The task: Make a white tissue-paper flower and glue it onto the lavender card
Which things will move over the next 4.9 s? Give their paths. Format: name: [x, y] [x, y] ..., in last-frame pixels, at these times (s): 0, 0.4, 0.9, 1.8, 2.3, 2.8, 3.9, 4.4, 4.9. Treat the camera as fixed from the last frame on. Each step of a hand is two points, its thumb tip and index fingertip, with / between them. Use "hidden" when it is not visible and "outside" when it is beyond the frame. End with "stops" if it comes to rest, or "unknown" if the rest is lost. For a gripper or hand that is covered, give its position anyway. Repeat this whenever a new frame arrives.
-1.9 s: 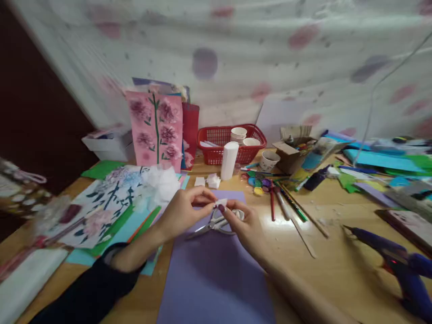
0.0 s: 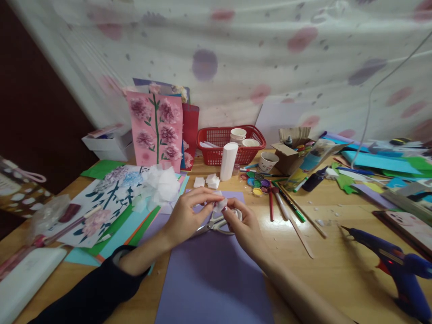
left hand: [214, 202]/[224, 199] [218, 202]/[222, 197] [218, 203]/[218, 191] [211, 196]/[216, 191] [203, 187]/[203, 177] [213, 204]/[223, 201] [217, 204]/[221, 198] [215, 204]/[220, 200] [214, 205]/[220, 203]

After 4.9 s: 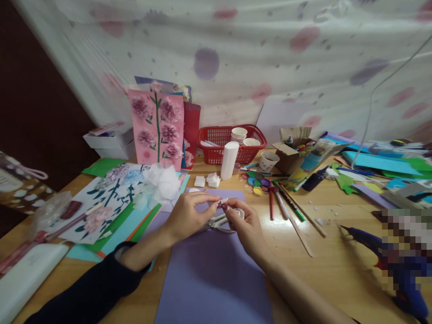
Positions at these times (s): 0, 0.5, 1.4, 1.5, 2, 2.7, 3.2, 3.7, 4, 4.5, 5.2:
stack of white tissue squares: [221, 203] [218, 201] [221, 196] [222, 196] [218, 202] [232, 217] [229, 216] [231, 219] [230, 217] [227, 211] [225, 211]
thin white tissue piece: hidden [210, 185] [206, 183] [205, 183] [203, 181] [167, 169] hidden hidden hidden hidden hidden
left hand: [215, 203]/[221, 202] [206, 188]/[207, 184] [215, 204]/[225, 201] [215, 205]/[225, 202] [203, 182]/[203, 182] [177, 171]/[180, 166] [212, 201]/[217, 192] [232, 227]/[230, 230] [233, 225]/[229, 222] [217, 199]/[216, 200] [215, 200]/[210, 203]
right hand: [224, 206]/[219, 208] [223, 206]/[224, 212] [228, 204]/[223, 215] [227, 205]/[221, 213] [220, 207]/[217, 213] [233, 190]/[218, 198] [236, 191]/[216, 194] [242, 189]/[222, 197] [242, 190]/[225, 196] [242, 189]/[221, 193] [227, 198]/[214, 198]

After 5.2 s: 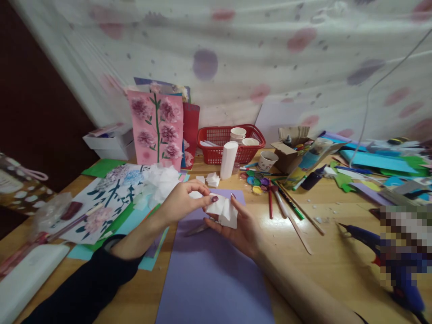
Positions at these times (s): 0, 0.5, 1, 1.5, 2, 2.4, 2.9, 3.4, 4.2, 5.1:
stack of white tissue squares: [225, 210] [225, 214] [223, 219] [223, 219] [227, 218] [235, 222] [230, 213] [231, 215] [237, 211] [238, 211]
thin white tissue piece: hidden hidden hidden hidden hidden [215, 198] [217, 208] [216, 209] [218, 199] [220, 197]
left hand: [215, 199]/[210, 202] [210, 195]/[204, 198] [216, 208]/[214, 202] [215, 203]/[214, 204] [217, 208]/[213, 209] [216, 201]/[208, 194] [219, 216]/[216, 204] [219, 218]/[215, 206] [214, 198]/[213, 190] [217, 203]/[216, 201]
right hand: [226, 197]/[214, 197] [218, 207]/[214, 200] [222, 197]/[207, 203] [225, 195]/[213, 203] [222, 203]/[216, 200] [228, 196]/[227, 206] [219, 208]/[220, 213] [218, 212]/[218, 215] [221, 205]/[222, 210] [225, 204]/[221, 206]

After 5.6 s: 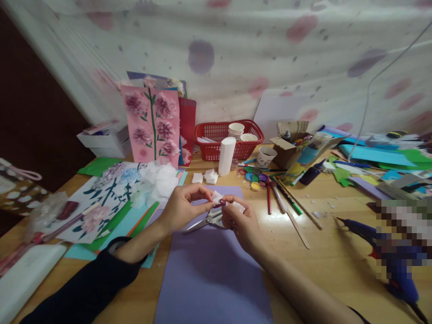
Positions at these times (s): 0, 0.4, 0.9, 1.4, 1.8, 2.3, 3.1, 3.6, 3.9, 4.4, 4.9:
stack of white tissue squares: [236, 208] [235, 208] [234, 207] [235, 208] [236, 206] [236, 208] [236, 208] [237, 207] [234, 207] [228, 210] [226, 214]
thin white tissue piece: [217, 197] [213, 192] [215, 197] [215, 195] [203, 182] [217, 193] [216, 196] [205, 182] [214, 200] [161, 167] hidden
left hand: [217, 205]/[209, 202] [208, 190]/[206, 184] [213, 197]/[216, 198] [211, 197]/[215, 196] [199, 181]/[199, 179] [214, 199]/[218, 198] [216, 204]/[212, 202] [200, 180]/[197, 174] [211, 196]/[208, 189] [172, 167]/[175, 163] [223, 214]/[223, 203]
right hand: [222, 201]/[220, 205] [219, 202]/[220, 205] [218, 202]/[219, 204] [218, 202]/[219, 206] [222, 200]/[222, 203] [223, 199]/[219, 203] [221, 200]/[220, 207] [222, 199]/[222, 202] [218, 200]/[219, 205] [228, 190]/[215, 193] [228, 189]/[214, 198]

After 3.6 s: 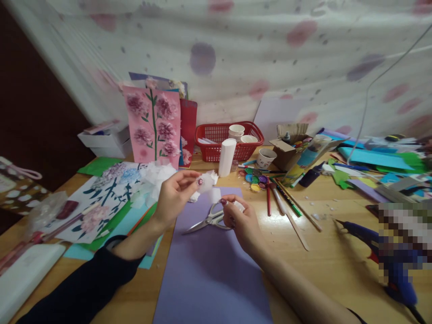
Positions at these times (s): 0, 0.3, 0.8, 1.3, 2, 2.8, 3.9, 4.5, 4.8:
stack of white tissue squares: [237, 208] [234, 208] [228, 211] [226, 215] [225, 211] [216, 206] [215, 197] [223, 194] [216, 198]
thin white tissue piece: [206, 183] [214, 201] [162, 167] hidden hidden hidden hidden hidden hidden
left hand: [201, 181]/[198, 175] [212, 197]/[209, 190] [172, 167]/[176, 164] [223, 215]/[223, 204] [213, 201]/[209, 204] [213, 211]/[213, 201] [208, 197]/[206, 184] [198, 183]/[194, 178] [213, 199]/[215, 193]
right hand: [223, 200]/[222, 203] [218, 201]/[219, 206] [229, 191]/[216, 194] [228, 190]/[215, 199] [223, 198]/[216, 194] [211, 205]/[214, 212] [218, 202]/[218, 207] [227, 198]/[227, 202] [220, 202]/[220, 207]

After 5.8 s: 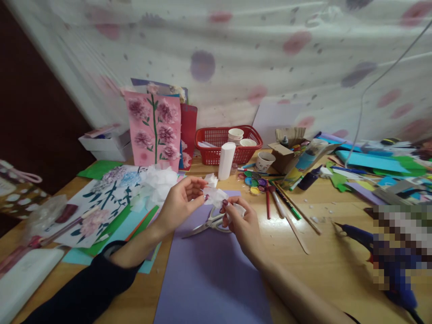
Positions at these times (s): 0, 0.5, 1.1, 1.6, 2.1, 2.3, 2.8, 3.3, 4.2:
stack of white tissue squares: [220, 198] [218, 202] [216, 203] [219, 201] [217, 206] [216, 204] [217, 209] [221, 207] [222, 205]
left hand: [208, 197]/[205, 185] [203, 198]/[212, 202] [214, 207]/[220, 199] [217, 202]/[224, 203] [215, 206]/[214, 205] [215, 206]/[210, 206] [216, 209]/[209, 211] [211, 212]/[216, 207] [208, 209]/[214, 204]
right hand: [224, 200]/[225, 207] [221, 203]/[222, 210] [222, 206]/[215, 206] [222, 204]/[218, 210] [219, 207]/[217, 211] [220, 205]/[216, 213] [216, 208]/[212, 213] [222, 202]/[219, 209] [217, 208]/[218, 209]

